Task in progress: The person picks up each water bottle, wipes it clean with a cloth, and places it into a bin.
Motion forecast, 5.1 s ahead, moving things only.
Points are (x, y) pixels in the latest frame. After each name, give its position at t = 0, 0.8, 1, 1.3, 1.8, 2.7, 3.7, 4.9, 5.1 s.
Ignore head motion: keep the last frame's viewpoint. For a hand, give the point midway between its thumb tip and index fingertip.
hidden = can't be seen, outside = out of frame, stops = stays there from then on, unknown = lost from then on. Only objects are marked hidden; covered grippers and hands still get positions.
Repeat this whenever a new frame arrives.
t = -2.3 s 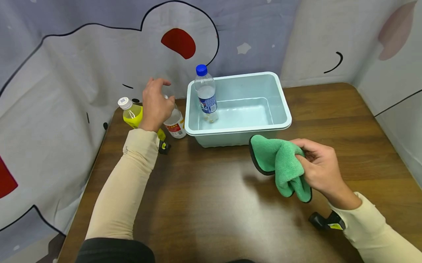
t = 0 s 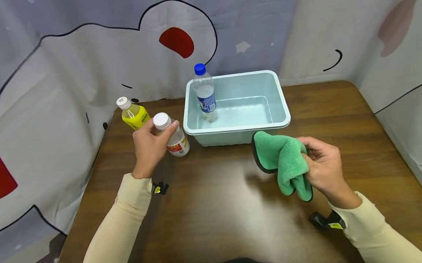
green cloth with black trim: (285, 161) (286, 160) (285, 159) (284, 159) (279, 159) (277, 162) (268, 163) (261, 169) (261, 172)
clear bottle with white cap and red label: (175, 138) (183, 152) (185, 153) (190, 154) (204, 159) (230, 164) (242, 166) stops
left hand: (170, 123) (178, 138) (182, 139) (186, 142) (202, 148) (232, 150) (247, 152) stops
right hand: (290, 149) (291, 148) (290, 147) (289, 148) (284, 148) (281, 150) (265, 150) (263, 160) (265, 163)

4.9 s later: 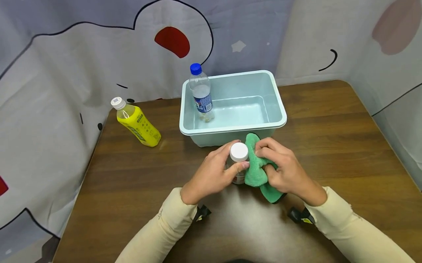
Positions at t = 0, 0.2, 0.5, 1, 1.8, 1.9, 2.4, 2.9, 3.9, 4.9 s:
green cloth with black trim: (258, 169) (258, 172) (258, 181) (264, 187) (258, 165) (258, 166) (258, 192) (274, 189) (259, 195) (258, 170)
right hand: (260, 159) (262, 163) (260, 171) (258, 171) (250, 146) (250, 149) (256, 171) (258, 165) (256, 173) (254, 150)

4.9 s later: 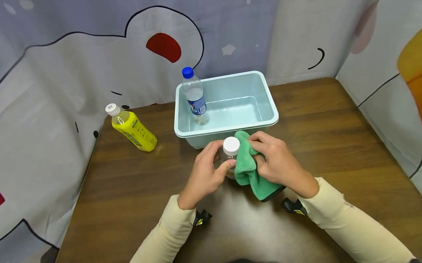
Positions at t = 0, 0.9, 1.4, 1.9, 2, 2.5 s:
green cloth with black trim: (252, 168) (253, 158) (250, 162) (257, 185) (258, 189) (267, 182)
clear bottle with white cap and red label: (231, 161) (230, 159) (228, 161) (229, 160) (229, 159) (220, 140)
left hand: (231, 152) (231, 146) (231, 152) (231, 150) (229, 147) (217, 129)

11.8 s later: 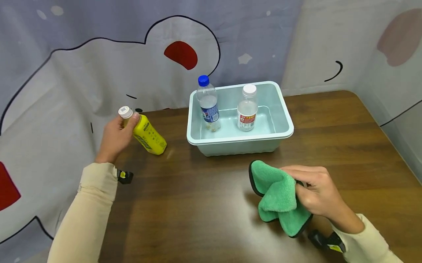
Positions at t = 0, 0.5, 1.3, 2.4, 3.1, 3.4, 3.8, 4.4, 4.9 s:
green cloth with black trim: (280, 197) (282, 196) (284, 194) (285, 191) (284, 188) (283, 186) (281, 180) (273, 173) (266, 184)
yellow bottle with white cap: (146, 133) (147, 136) (161, 146) (183, 159) (208, 166) (222, 170) (238, 171) (247, 169) (246, 167)
left hand: (136, 118) (137, 120) (151, 127) (177, 142) (206, 152) (221, 155) (240, 157) (252, 158) (249, 158)
right hand: (281, 176) (283, 175) (285, 174) (288, 171) (288, 170) (286, 169) (285, 163) (274, 156) (267, 168)

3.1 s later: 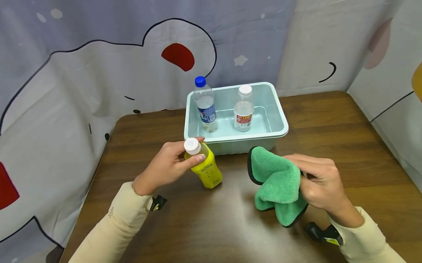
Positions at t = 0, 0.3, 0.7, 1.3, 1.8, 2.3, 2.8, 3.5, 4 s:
green cloth with black trim: (278, 184) (277, 182) (276, 177) (267, 170) (261, 182) (261, 201) (267, 171) (265, 180) (267, 194)
yellow bottle with white cap: (205, 165) (218, 169) (234, 169) (243, 167) (243, 165) (241, 165) stops
left hand: (202, 151) (217, 153) (236, 155) (247, 156) (245, 156) (245, 154) (242, 153) (244, 155) (237, 153)
right hand: (282, 167) (280, 166) (279, 160) (269, 154) (263, 166) (262, 181) (266, 154) (259, 161) (262, 174)

